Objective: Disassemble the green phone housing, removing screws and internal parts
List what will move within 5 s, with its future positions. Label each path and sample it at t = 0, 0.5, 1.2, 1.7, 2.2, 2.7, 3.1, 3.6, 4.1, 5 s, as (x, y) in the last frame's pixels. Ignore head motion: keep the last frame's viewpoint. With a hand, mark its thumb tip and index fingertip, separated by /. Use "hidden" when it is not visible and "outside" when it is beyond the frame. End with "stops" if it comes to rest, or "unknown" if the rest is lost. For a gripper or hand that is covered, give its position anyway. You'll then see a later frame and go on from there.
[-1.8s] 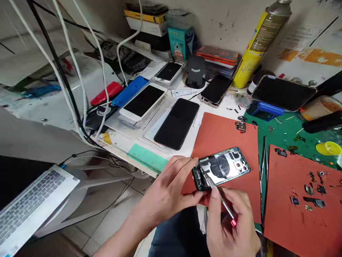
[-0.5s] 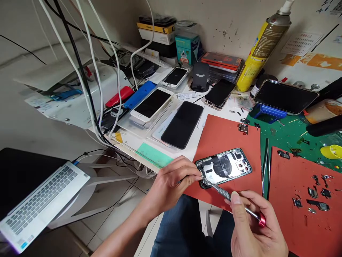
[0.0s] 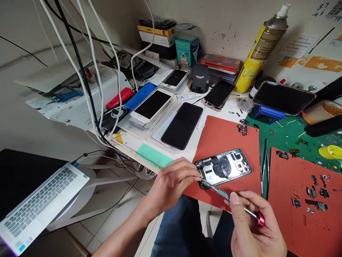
silver screwdriver with red cap: (231, 199) (229, 197) (228, 198) (249, 200) (248, 163) (231, 158) (226, 158) (226, 157) (227, 156) (231, 160)
left hand: (196, 175)/(202, 180) (195, 175)/(202, 180) (196, 176)/(203, 181) (207, 200)/(203, 166) (204, 188)/(204, 170) (204, 185)/(205, 166) (205, 187)/(204, 168) (204, 188)/(203, 169) (207, 186)/(207, 166) (206, 186)/(207, 167)
right hand: (233, 190)/(242, 193) (232, 189)/(239, 192) (231, 191)/(238, 192) (250, 206)/(251, 197) (237, 164)/(239, 179) (220, 158)/(220, 165) (220, 159)/(218, 169) (219, 159)/(220, 169) (219, 159)/(221, 168) (219, 158)/(225, 169)

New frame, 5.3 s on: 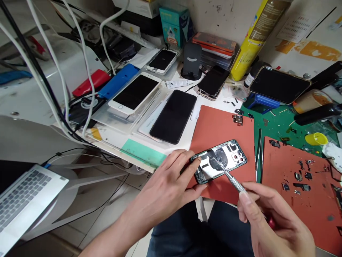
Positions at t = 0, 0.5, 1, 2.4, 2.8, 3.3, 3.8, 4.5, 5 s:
silver screwdriver with red cap: (243, 191) (260, 202) (231, 190) (215, 186) (211, 187) stops
right hand: (242, 192)/(242, 185) (251, 198)/(260, 200) (221, 187)/(235, 189) (208, 187)/(221, 189) (204, 185)/(208, 187) (209, 186)/(213, 189) (207, 186)/(211, 187) (208, 186)/(210, 191) (209, 186)/(212, 187)

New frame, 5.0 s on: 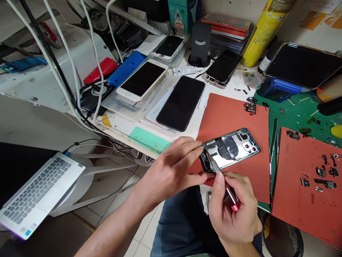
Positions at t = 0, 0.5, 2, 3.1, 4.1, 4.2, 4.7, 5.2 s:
silver screwdriver with red cap: (221, 176) (224, 175) (226, 173) (233, 177) (226, 173) stops
right hand: (217, 175)/(221, 175) (219, 177)/(227, 174) (218, 175)/(230, 171) (225, 176)/(241, 173) (219, 176)/(232, 172) stops

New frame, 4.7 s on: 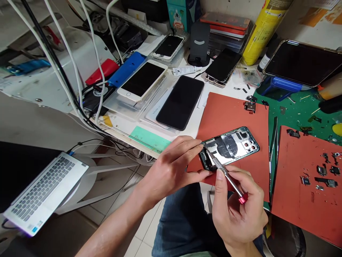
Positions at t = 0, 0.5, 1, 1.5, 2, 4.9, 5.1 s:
green phone housing: (229, 148) (229, 148) (229, 148) (228, 149) (228, 149) hidden (239, 147)
silver screwdriver with red cap: (224, 171) (225, 171) (221, 172) (219, 172) (220, 172) hidden (238, 177)
right hand: (218, 175)/(230, 171) (218, 174)/(229, 170) (216, 172)/(224, 170) (216, 172)/(219, 173) (218, 172)/(221, 174) unknown

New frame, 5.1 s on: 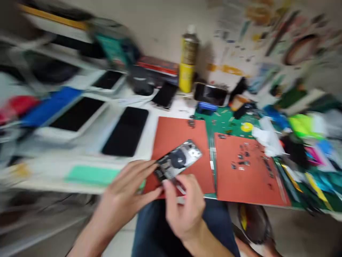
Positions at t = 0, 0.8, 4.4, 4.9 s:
green phone housing: (178, 160) (171, 163) hidden hidden
right hand: (170, 187)/(168, 181) (171, 188)/(175, 183) outside unknown

